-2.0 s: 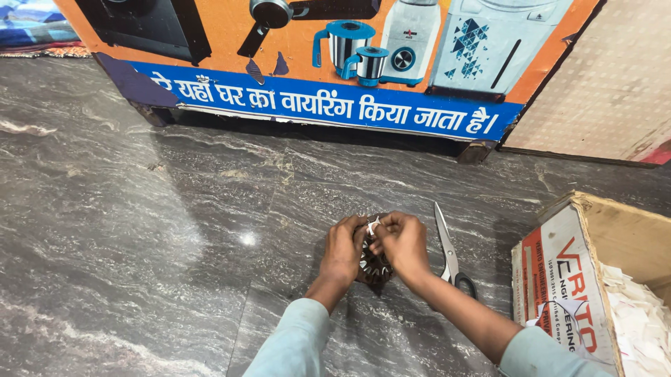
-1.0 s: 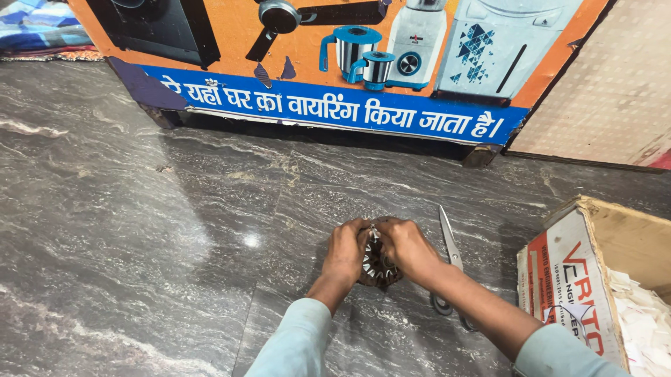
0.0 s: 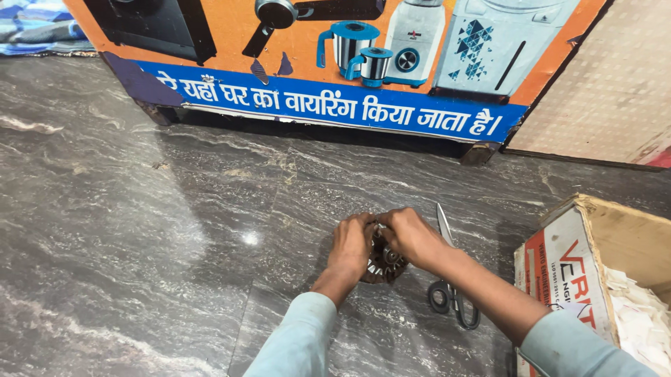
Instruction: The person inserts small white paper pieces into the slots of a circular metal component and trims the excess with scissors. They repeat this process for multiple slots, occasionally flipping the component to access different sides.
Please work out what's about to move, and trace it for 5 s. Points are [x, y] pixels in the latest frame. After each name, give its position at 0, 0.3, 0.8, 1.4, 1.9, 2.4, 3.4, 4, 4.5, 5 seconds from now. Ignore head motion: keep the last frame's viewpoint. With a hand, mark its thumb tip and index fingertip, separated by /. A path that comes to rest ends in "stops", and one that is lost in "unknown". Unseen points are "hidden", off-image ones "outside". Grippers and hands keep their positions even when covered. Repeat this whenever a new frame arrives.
left hand: [371, 225]/[372, 217] [377, 223]/[379, 213] [379, 222]/[380, 211] [377, 223]/[380, 213] [377, 221]/[380, 213] [378, 227]/[374, 213] [376, 226]/[371, 219] [381, 227]/[375, 220] [389, 228]/[378, 223] [388, 227]/[378, 222]
right hand: [384, 232]/[378, 225] [388, 224]/[387, 222] [396, 224]/[393, 216] [390, 221]/[389, 219] [392, 225]/[394, 211] [383, 238]/[376, 208] [387, 229]/[377, 212] [384, 227]/[379, 214] [400, 229]/[384, 211] [397, 230]/[387, 217]

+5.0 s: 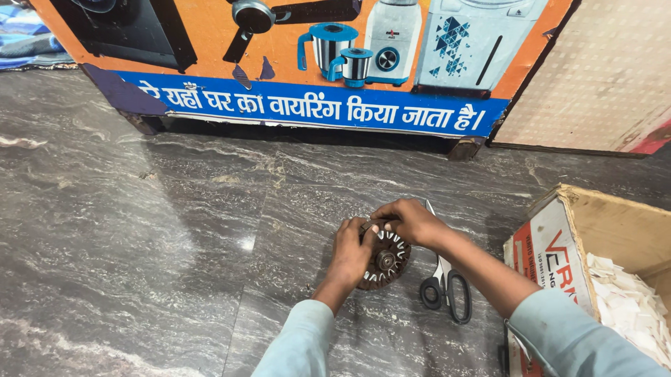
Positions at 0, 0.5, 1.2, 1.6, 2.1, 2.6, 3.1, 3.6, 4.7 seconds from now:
round slotted metal stator with shaft: [383, 257] [370, 259] [378, 262] [377, 263] [378, 263] [379, 262] [379, 266] [378, 268] [383, 270]
left hand: [373, 227]/[364, 221] [350, 225]/[360, 228] [363, 226]/[369, 233] [364, 225]/[369, 232] [368, 226]/[372, 231] [367, 226]/[373, 233] [368, 230]/[372, 239] [365, 229]/[364, 235] [378, 238]/[366, 234]
right hand: [383, 229]/[372, 216] [370, 233]/[357, 222] [380, 236]/[377, 228] [380, 232]/[380, 234] [382, 232]/[380, 234] [385, 233]/[383, 232] [384, 241]/[385, 237] [382, 241]/[381, 238] [390, 226]/[379, 232]

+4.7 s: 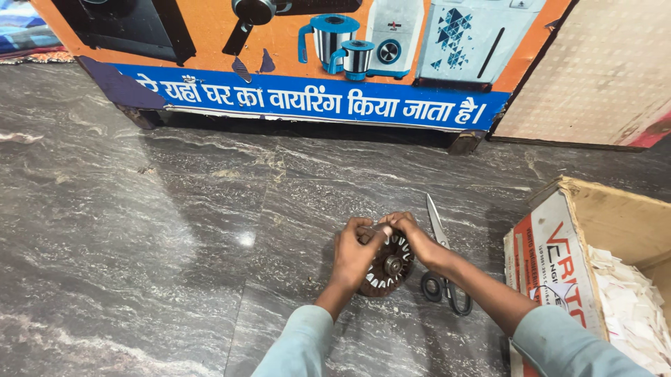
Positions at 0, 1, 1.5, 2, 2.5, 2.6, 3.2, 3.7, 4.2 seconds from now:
round slotted metal stator with shaft: [386, 263] [390, 261] [391, 261] [397, 254] [395, 248] stops
black-handled scissors: [443, 247] [442, 255] [446, 242] [457, 209] [432, 231] [432, 227] [421, 219] [419, 216] [430, 219]
left hand: [381, 231]/[369, 227] [384, 239]/[367, 236] [386, 238]/[366, 236] [399, 231]/[375, 231] [394, 222]/[381, 223] stops
right hand: [393, 218]/[381, 224] [422, 287]/[454, 265] [437, 250]/[451, 239] [441, 227]/[462, 231] [437, 269]/[461, 228] [435, 266]/[455, 221] [426, 261]/[441, 224] [435, 261]/[441, 212] [446, 263]/[451, 218]

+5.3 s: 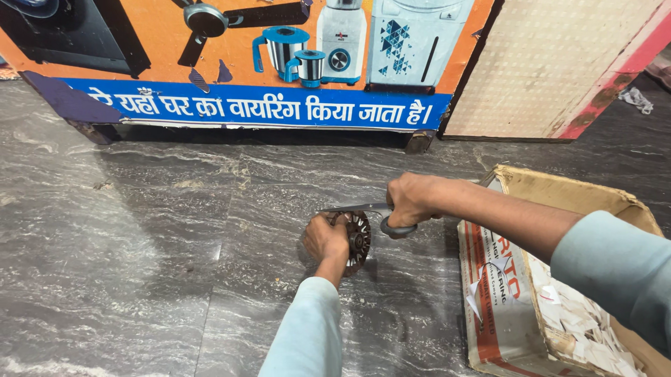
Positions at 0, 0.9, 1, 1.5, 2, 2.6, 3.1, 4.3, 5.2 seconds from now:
round slotted metal stator with shaft: [350, 240] [351, 239] [351, 238] [344, 233] [342, 234] [337, 234] [330, 238] [321, 243] [326, 243]
black-handled scissors: [379, 207] [378, 209] [381, 206] [363, 203] [370, 206] [396, 237] [363, 247] stops
left hand: [347, 216]/[333, 220] [346, 216]/[334, 221] [346, 217]/[333, 220] [340, 211]/[328, 213] [340, 209]/[326, 210] [336, 210]/[320, 200] [310, 198]/[322, 205] [306, 208]/[310, 214] [312, 211]/[310, 217]
right hand: [402, 226]/[411, 221] [389, 242]/[411, 224] [385, 244]/[412, 221] [377, 224]/[397, 219] [379, 223]/[392, 218] [397, 268]/[420, 242] [341, 213]/[345, 205] [320, 217]/[311, 210] [325, 217]/[315, 210]

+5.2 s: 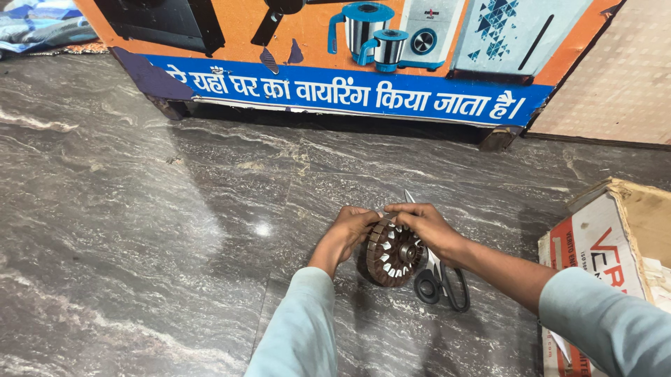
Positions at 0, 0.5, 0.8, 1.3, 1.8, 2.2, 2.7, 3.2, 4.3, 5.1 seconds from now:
round slotted metal stator with shaft: [395, 250] [396, 253] [396, 252] [399, 251] [400, 250] [399, 256] [403, 260] [416, 242] [408, 255] [419, 251]
left hand: [384, 214]/[382, 221] [385, 215]/[389, 221] [385, 216]/[391, 221] [387, 216]/[391, 222] [386, 215]/[391, 222] [386, 214]/[391, 223] [389, 211]/[389, 222] [404, 235]/[400, 221] [373, 285]/[395, 257] [390, 268]/[410, 242]
right hand: [396, 221]/[384, 212] [395, 221]/[383, 214] [397, 220]/[384, 216] [400, 220]/[387, 214] [407, 223]/[389, 211] [404, 229]/[386, 214] [401, 230]/[395, 219] [426, 229]/[422, 218] [432, 282]/[424, 270] [446, 265]/[441, 248]

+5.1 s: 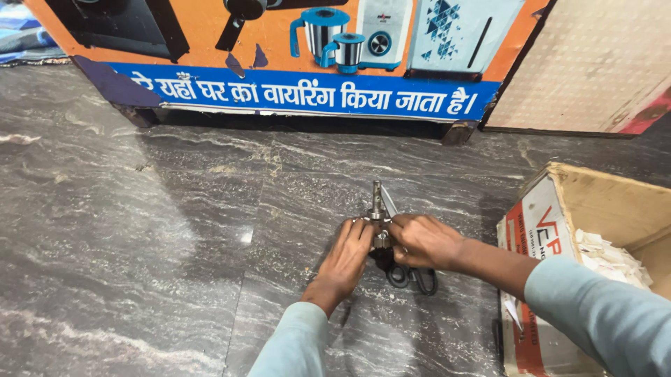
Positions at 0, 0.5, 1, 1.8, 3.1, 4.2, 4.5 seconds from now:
round slotted metal stator with shaft: [381, 237] [385, 234] [386, 236] [387, 235] [384, 208] [383, 214] [387, 217]
left hand: [355, 254]/[372, 228] [376, 237]/[377, 221] [377, 240]/[378, 225] [379, 237]/[383, 221] [376, 206]/[374, 188] [361, 203]/[366, 184] [358, 210]/[373, 183]
right hand: [405, 247]/[401, 232] [408, 241]/[412, 225] [412, 240]/[413, 228] [410, 237]/[411, 225] [396, 205]/[391, 190] [411, 215]/[402, 177] [437, 218]/[420, 180]

